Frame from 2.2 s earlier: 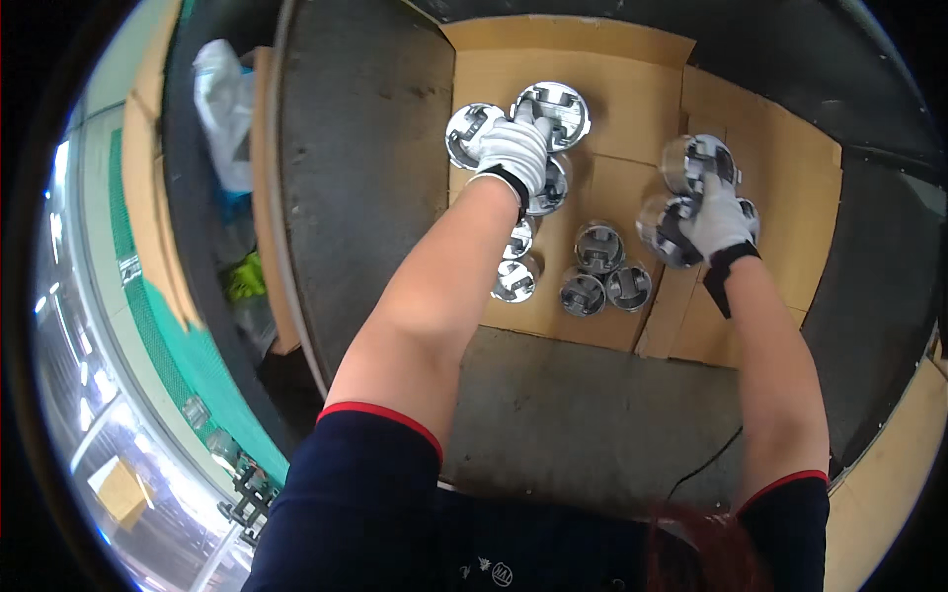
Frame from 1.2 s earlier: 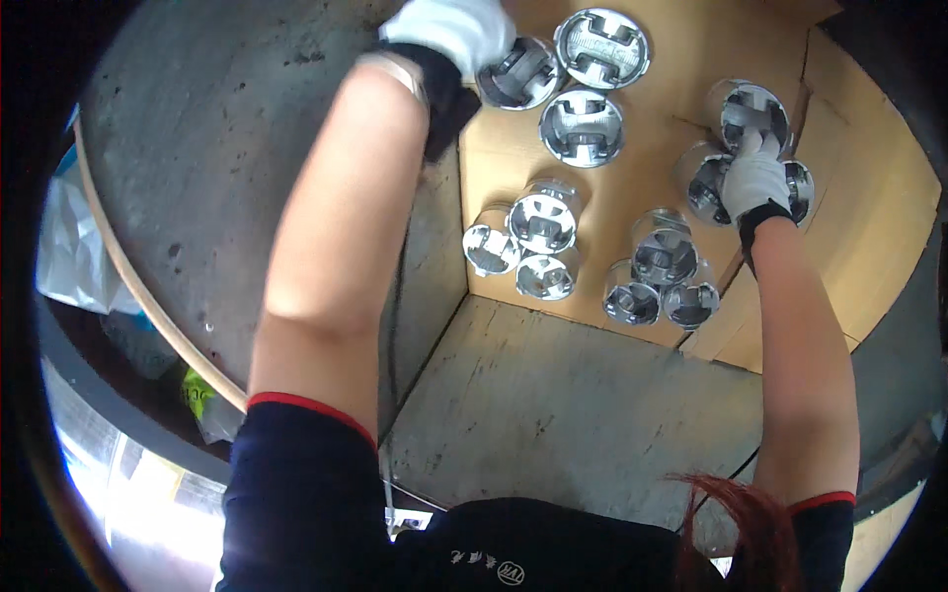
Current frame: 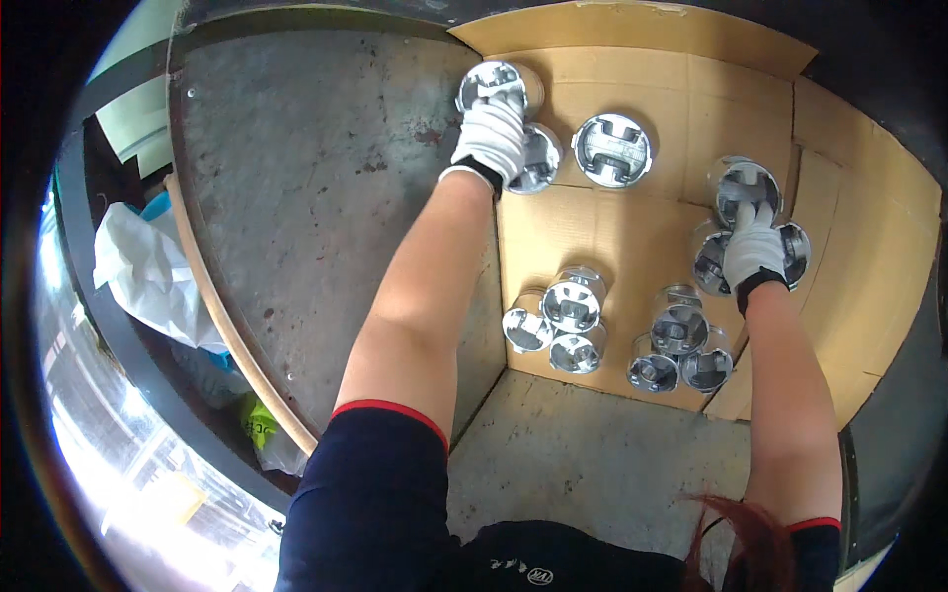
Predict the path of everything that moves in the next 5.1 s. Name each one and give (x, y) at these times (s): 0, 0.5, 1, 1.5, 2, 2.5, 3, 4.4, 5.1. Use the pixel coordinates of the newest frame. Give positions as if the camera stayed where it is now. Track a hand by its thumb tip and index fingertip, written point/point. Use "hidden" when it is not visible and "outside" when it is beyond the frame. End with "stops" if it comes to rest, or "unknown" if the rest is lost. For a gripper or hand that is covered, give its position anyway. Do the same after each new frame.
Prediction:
bunch of silver pistons: (511, 124) (494, 111) stops
pair of silver pistons: (551, 339) (551, 339) (550, 339) (512, 260) (526, 256) stops
silver piston: (612, 149) (612, 149) (612, 149) (612, 149) (612, 149) (608, 212) (583, 298) (516, 320) (516, 320)
silver piston: (570, 305) (570, 305) (570, 305) (570, 305) (570, 305) (570, 305) (575, 357) (512, 356) (518, 373)
left hand: (522, 137)/(504, 84) (525, 227)/(513, 202) (574, 335)/(545, 314) (523, 263)/(523, 225) (531, 279)/(533, 257) (619, 250)/(617, 227) (584, 329)/(595, 312) (516, 378)/(521, 368) (672, 367)/(688, 339)
right hand: (745, 241)/(747, 206) (746, 238)/(752, 200) (746, 230)/(753, 198) (747, 230)/(751, 195) (747, 232)/(750, 197) (743, 229)/(746, 201) (747, 218)/(751, 185) (747, 222)/(750, 189) (741, 222)/(745, 193)

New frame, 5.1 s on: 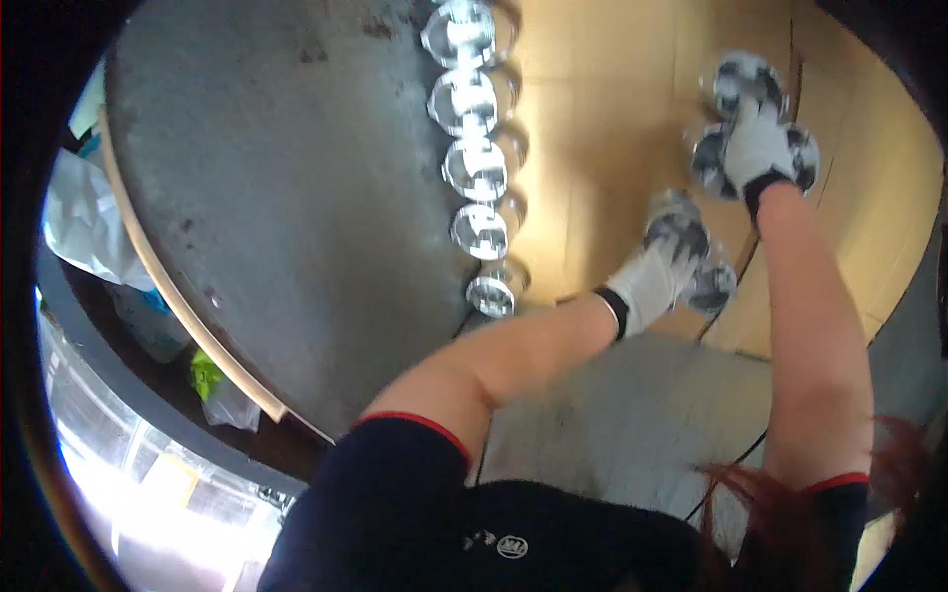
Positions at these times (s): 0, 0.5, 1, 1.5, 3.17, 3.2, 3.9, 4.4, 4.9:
bunch of silver pistons: (752, 130) (769, 126) (764, 132) (767, 126) stops
pair of silver pistons: (675, 249) (606, 191) (539, 6) outside (559, 13) stops
cardboard liner with flap: (630, 126) (630, 126) (630, 126) (630, 126) (640, 109) (644, 109) (630, 109) stops
left hand: (667, 285)/(685, 256) (611, 205)/(630, 167) (536, 22)/outside (539, 6)/outside outside outside outside outside outside
right hand: (741, 129)/(744, 100) (735, 142)/(736, 113) (726, 143)/(730, 107) (733, 150)/(736, 109) (737, 154)/(740, 119) stops

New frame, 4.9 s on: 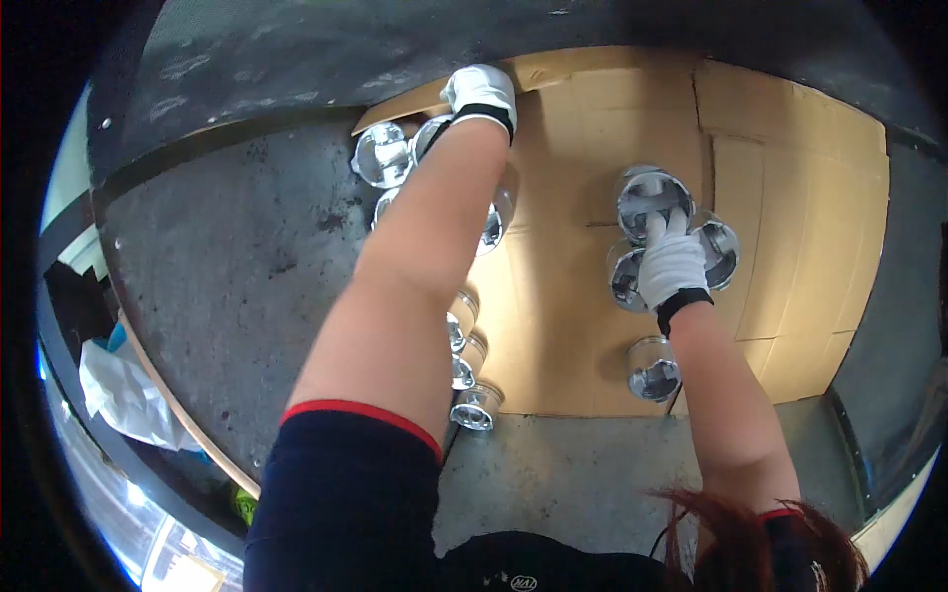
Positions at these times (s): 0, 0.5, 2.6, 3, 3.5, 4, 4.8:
bunch of silver pistons: (670, 241) (665, 243) (405, 377) (487, 354) (471, 354) stops
silver piston: (653, 374) (653, 374) (653, 374) (653, 374) (653, 374) (601, 382) (470, 410)
cardboard liner with flap: (566, 226) (564, 226) (567, 292) stops
left hand: (485, 100)/(482, 94) (459, 57)/(453, 57) (387, 527)/(312, 525) (380, 523)/(302, 522) (372, 516)/(295, 520) (379, 520)/(298, 523) (384, 518)/(303, 516)
right hand: (656, 251)/(657, 219) (656, 250)/(655, 217) (523, 284)/(519, 234) (624, 274)/(636, 278) (650, 385)/(678, 370) (608, 380)/(623, 348) (543, 390)/(526, 350)

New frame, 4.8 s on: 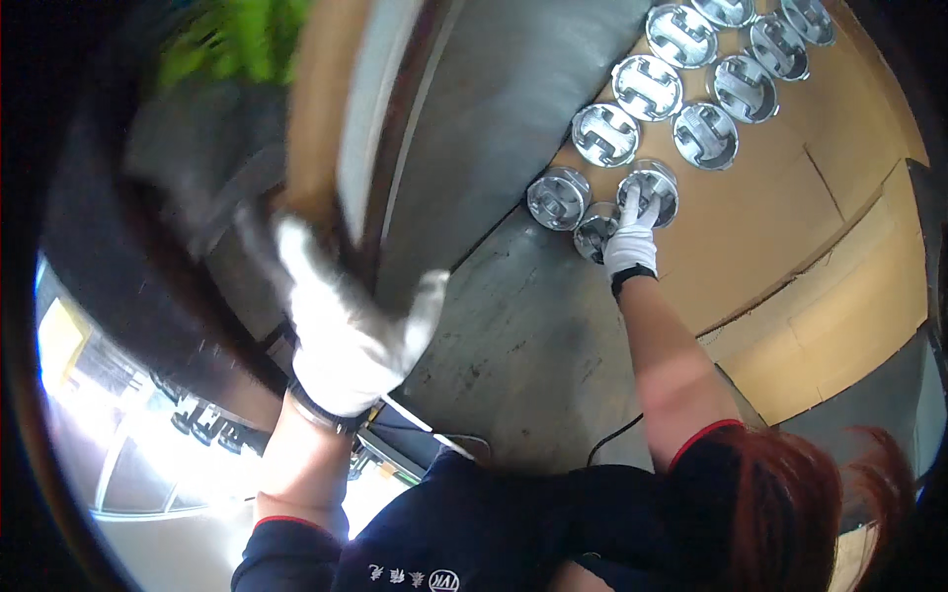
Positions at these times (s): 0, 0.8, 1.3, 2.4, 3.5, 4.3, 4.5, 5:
silver piston: (647, 194) (555, 486) (555, 486) hidden hidden hidden hidden hidden
cardboard sheet with white label: hidden hidden hidden outside (462, 463) (457, 480) (449, 501) outside
right hand: (618, 234)/(635, 184) (795, 411)/(814, 397) (819, 352)/(831, 331) (390, 382)/(386, 370) (398, 440)/(396, 434) (402, 434)/(400, 428) (401, 436)/(399, 429) (408, 417)/(407, 411)

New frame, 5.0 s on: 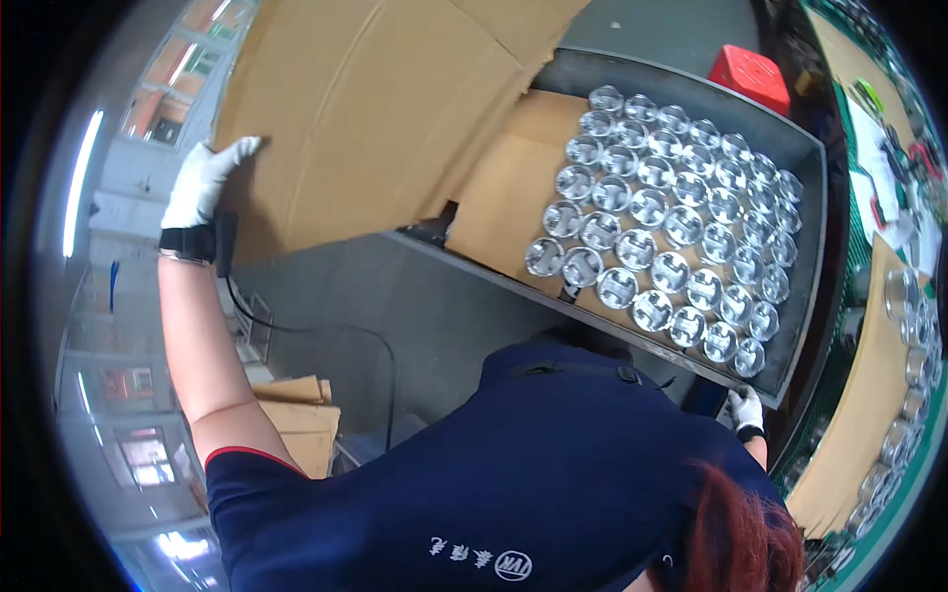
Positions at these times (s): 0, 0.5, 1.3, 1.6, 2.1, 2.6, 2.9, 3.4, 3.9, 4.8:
cardboard sheet with white label: (378, 96) (290, 154) (327, 160) (340, 146) stops
bunch of three silver pistons: (569, 237) (569, 237) (569, 237) (569, 237) (571, 237) (570, 253) (555, 251) (528, 255) (522, 249) (769, 283)
bunch of three silver pistons: (612, 268) (612, 268) (612, 268) (612, 268) (611, 269) (615, 277) (616, 281) (607, 271) (601, 263) (879, 425)
left hand: (254, 141)/(252, 131) (194, 196)/(191, 200) (353, 234)/(344, 198) (399, 230)/(400, 198) (550, 248)/(570, 242) (573, 249)/(590, 244) (556, 251)/(566, 247) (534, 261)/(542, 237) (533, 250)/(538, 238) (794, 317)/(811, 294)
right hand: (730, 391)/(732, 390) (737, 358)/(740, 356) (690, 387)/(696, 389) (651, 319)/(661, 319) (615, 291)/(626, 287) (606, 282)/(637, 267) (610, 277)/(638, 274) (587, 278)/(614, 263) (584, 259)/(615, 249) (877, 418)/(890, 420)

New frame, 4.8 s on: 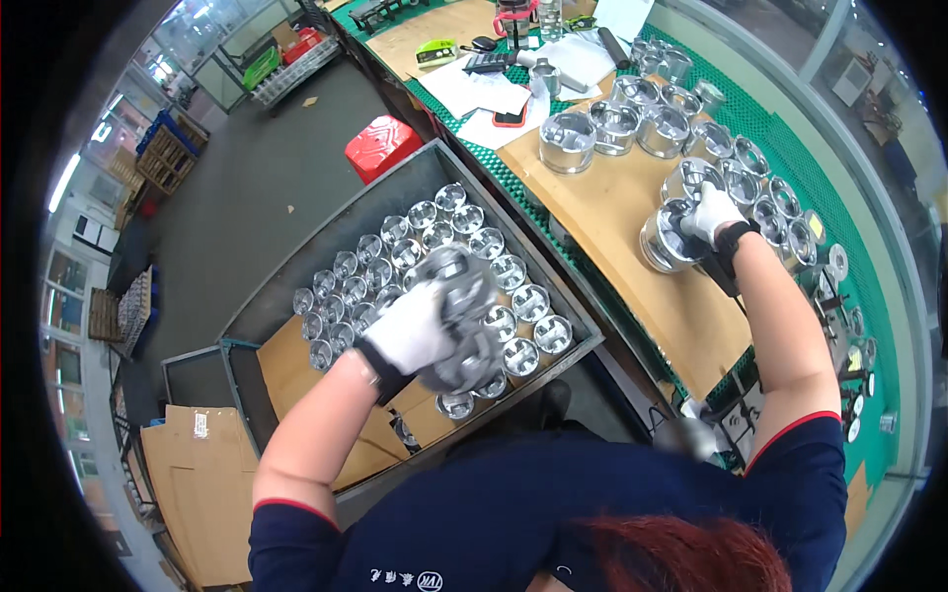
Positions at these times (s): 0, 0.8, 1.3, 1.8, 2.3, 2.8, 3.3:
bunch of three silver pistons: (452, 318) (609, 193) (621, 181) stops
bunch of three silver pistons: (355, 348) (355, 348) (355, 348) (356, 364) (359, 373) (358, 389) (370, 424)
left hand: (461, 335)/(462, 297) (593, 233)/(592, 176) (359, 403)/(347, 388) (350, 363)/(351, 369) (366, 376)/(351, 382) (366, 392)/(349, 385) (382, 432)/(369, 405)
right hand: (683, 221)/(701, 198) (686, 215)/(688, 176) (673, 320)/(691, 283) (692, 328)/(715, 293) (698, 333)/(720, 299) (688, 326)/(708, 291) (597, 463)/(605, 441)

